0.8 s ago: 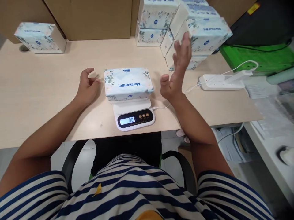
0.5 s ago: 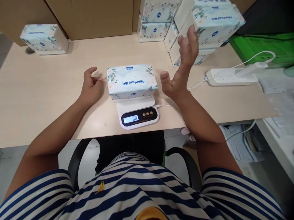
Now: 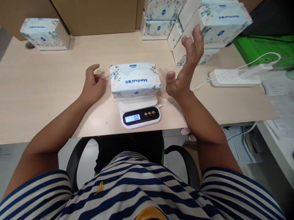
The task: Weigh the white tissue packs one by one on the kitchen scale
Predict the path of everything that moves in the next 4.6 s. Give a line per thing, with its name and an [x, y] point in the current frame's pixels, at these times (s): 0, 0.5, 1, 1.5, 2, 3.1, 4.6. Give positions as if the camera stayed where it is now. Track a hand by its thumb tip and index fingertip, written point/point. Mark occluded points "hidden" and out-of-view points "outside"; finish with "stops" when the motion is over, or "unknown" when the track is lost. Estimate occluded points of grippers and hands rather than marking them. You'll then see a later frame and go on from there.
white floral tissue pack: [135, 79] [131, 86] [133, 45] [134, 36] [138, 36] [156, 38] [133, 54]
white floral tissue pack: [45, 34] [45, 34] [45, 34] [45, 34] [45, 34] [45, 34] [60, 56]
right hand: [163, 77]/[173, 38] [138, 101]/[144, 59] [136, 68]/[146, 36] [129, 54]/[124, 40] [114, 34]/[124, 32] [135, 40]/[138, 33] [56, 67]/[56, 51]

